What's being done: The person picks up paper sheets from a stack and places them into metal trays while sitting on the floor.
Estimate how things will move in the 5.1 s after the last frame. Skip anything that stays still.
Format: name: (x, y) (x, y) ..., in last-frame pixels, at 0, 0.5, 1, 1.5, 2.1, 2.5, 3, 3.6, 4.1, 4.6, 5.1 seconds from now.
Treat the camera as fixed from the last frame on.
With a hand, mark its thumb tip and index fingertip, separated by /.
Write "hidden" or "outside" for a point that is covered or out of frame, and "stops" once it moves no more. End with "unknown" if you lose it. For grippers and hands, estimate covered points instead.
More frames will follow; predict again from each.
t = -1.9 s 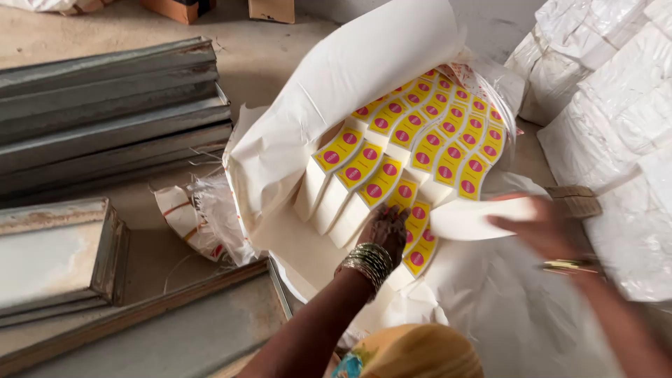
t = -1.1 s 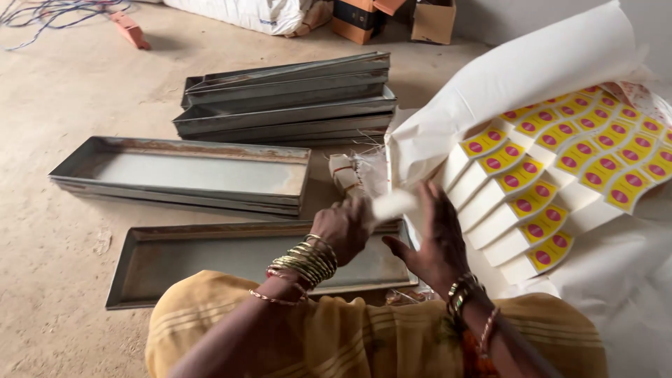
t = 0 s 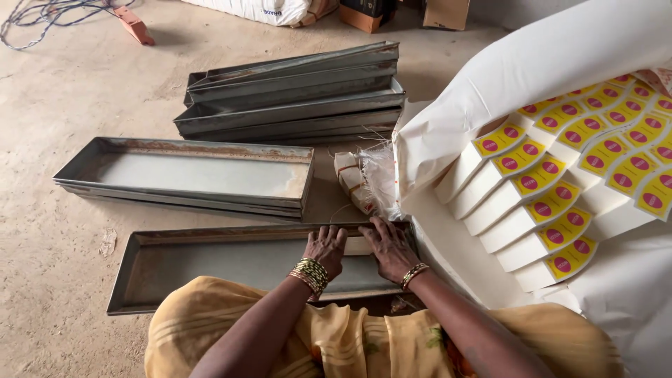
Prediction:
bundle of yellow-printed paper blanks: (359, 246) (361, 235) (393, 241) (392, 248) (396, 256) stops
bundle of yellow-printed paper blanks: (565, 228) (565, 228) (565, 228) (565, 228) (565, 228) (565, 228) (565, 228) (565, 228) (571, 221) stops
left hand: (335, 258)/(343, 235) (346, 253)/(338, 226) (385, 248)/(407, 234) (383, 261)/(377, 253) (471, 230)/(477, 223) (562, 207)/(563, 197) (567, 215)/(575, 191) (566, 209)/(573, 188) (564, 209)/(571, 188) (558, 209)/(569, 186) (555, 209)/(567, 189)
right hand: (384, 256)/(363, 228) (364, 244)/(365, 224) (394, 272)/(396, 255) (410, 264)/(414, 257) (564, 245)/(589, 240) (548, 251)/(581, 223) (547, 245)/(562, 214) (543, 246)/(556, 226) (549, 238)/(555, 228) (537, 244)/(555, 226) (543, 243)/(547, 231)

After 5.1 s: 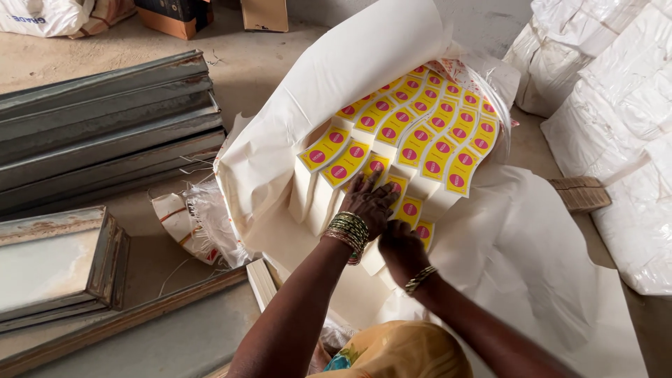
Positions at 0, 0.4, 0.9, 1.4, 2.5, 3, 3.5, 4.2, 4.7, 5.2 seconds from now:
bundle of yellow-printed paper blanks: (404, 217) (425, 197) (419, 237) (333, 282) (299, 253) (230, 294) (257, 311) (265, 338) (262, 324) (263, 300)
left hand: (391, 213)/(396, 190) (393, 212)/(401, 188) (349, 221)/(367, 215) (312, 304)/(309, 293) (269, 247)/(258, 259) (230, 319)/(219, 311) (276, 308)/(247, 313) (266, 317)/(254, 322) (243, 304)/(253, 307) (275, 348)/(250, 313)
right hand: (388, 249)/(389, 236) (426, 214)/(430, 203) (470, 272)/(455, 257) (335, 318)/(348, 277) (319, 282)/(324, 270) (291, 314)/(310, 285) (293, 294)/(305, 283) (259, 288)/(247, 265) (243, 310)/(250, 264) (395, 261)/(399, 263)

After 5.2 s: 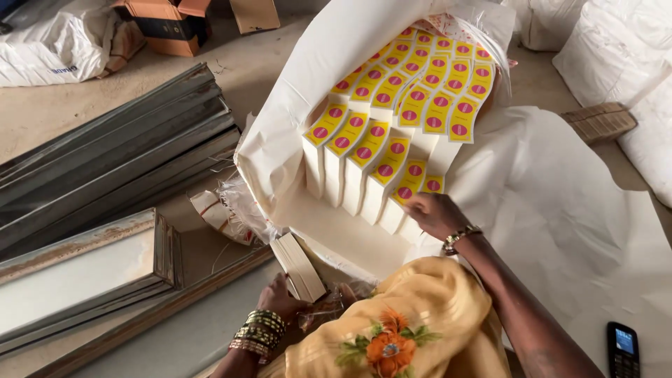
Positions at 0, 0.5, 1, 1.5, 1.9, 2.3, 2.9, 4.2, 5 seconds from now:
bundle of yellow-printed paper blanks: (432, 189) (432, 189) (432, 189) (432, 189) (433, 195) (452, 166) (401, 212) (360, 236) (370, 246)
left hand: (311, 306)/(285, 281) (347, 261)/(320, 232) (379, 238)/(369, 215) (421, 184)/(411, 148) (420, 184)/(411, 149) (418, 179)/(411, 145) (385, 252)/(394, 228) (354, 258)/(349, 230) (351, 257)/(357, 229)
right hand: (404, 209)/(408, 211) (429, 258)/(449, 210) (424, 234)/(440, 194) (416, 225)/(427, 198) (430, 209)/(433, 192) (444, 182)/(458, 152) (464, 244)/(443, 234) (359, 247)/(350, 210) (375, 260)/(370, 225)

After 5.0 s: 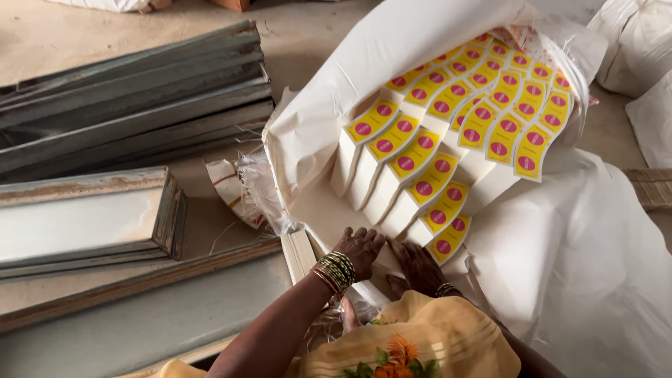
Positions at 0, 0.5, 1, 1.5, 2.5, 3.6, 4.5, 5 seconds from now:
bundle of yellow-printed paper blanks: (386, 259) (397, 246) (388, 259) (257, 283) (281, 286) (272, 276) stops
left hand: (365, 266)/(378, 238) (381, 257)/(383, 231) (353, 271)/(372, 224) (246, 277)/(249, 288) (284, 313)/(272, 283) (276, 297)/(257, 276) (452, 218)/(454, 199) (444, 227)/(446, 206)
right hand: (390, 276)/(393, 238) (403, 278)/(406, 251) (386, 285)/(395, 251) (265, 325)/(284, 293) (273, 261)/(286, 225) (292, 251)/(305, 229) (417, 267)/(436, 237) (426, 258)/(440, 237)

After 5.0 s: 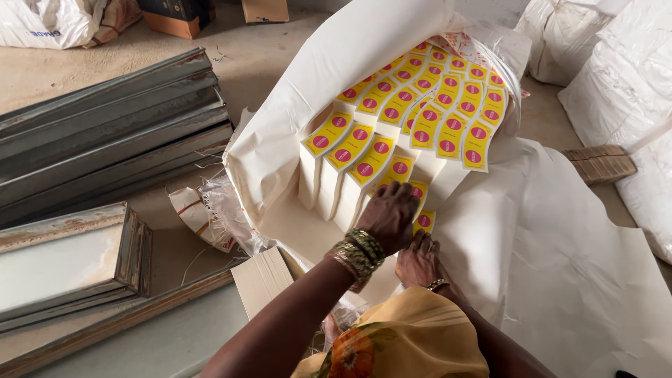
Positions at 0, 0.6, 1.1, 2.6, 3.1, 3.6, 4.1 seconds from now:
bundle of yellow-printed paper blanks: (421, 228) (419, 225) (417, 228) (293, 264) (367, 258) (361, 250) (362, 263)
left hand: (412, 225)/(411, 205) (413, 226)/(413, 199) (412, 231)/(411, 200) (314, 301)/(302, 283) (350, 274)/(347, 249) (360, 273)/(352, 244) (344, 275)/(344, 248)
right hand: (401, 258)/(412, 236) (407, 250)/(410, 228) (398, 262)/(409, 226) (355, 294)/(358, 273) (372, 273)/(368, 244) (358, 262)/(352, 222) (376, 268)/(367, 234)

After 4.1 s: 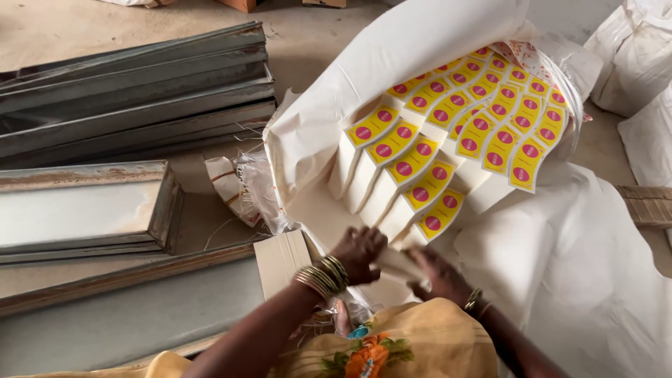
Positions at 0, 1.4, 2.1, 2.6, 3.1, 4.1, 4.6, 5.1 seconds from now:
bundle of yellow-printed paper blanks: (396, 265) (231, 309) (260, 300) (272, 296) (287, 287) (258, 283) stops
bundle of yellow-printed paper blanks: (441, 213) (441, 213) (441, 213) (441, 213) (441, 213) (441, 213) (445, 214) (520, 250)
left hand: (376, 273)/(379, 245) (217, 283)/(244, 264) (246, 307)/(248, 254) (275, 283)/(268, 252) (299, 301)/(280, 254) (452, 211)/(451, 184) (454, 209)/(448, 182) (439, 211)/(449, 188)
right hand: (411, 272)/(407, 236) (371, 266)/(376, 253) (373, 278)/(379, 268) (376, 277)/(381, 268) (371, 274)/(377, 267) (428, 240)/(445, 213) (429, 231)/(434, 209) (558, 261)/(560, 260)

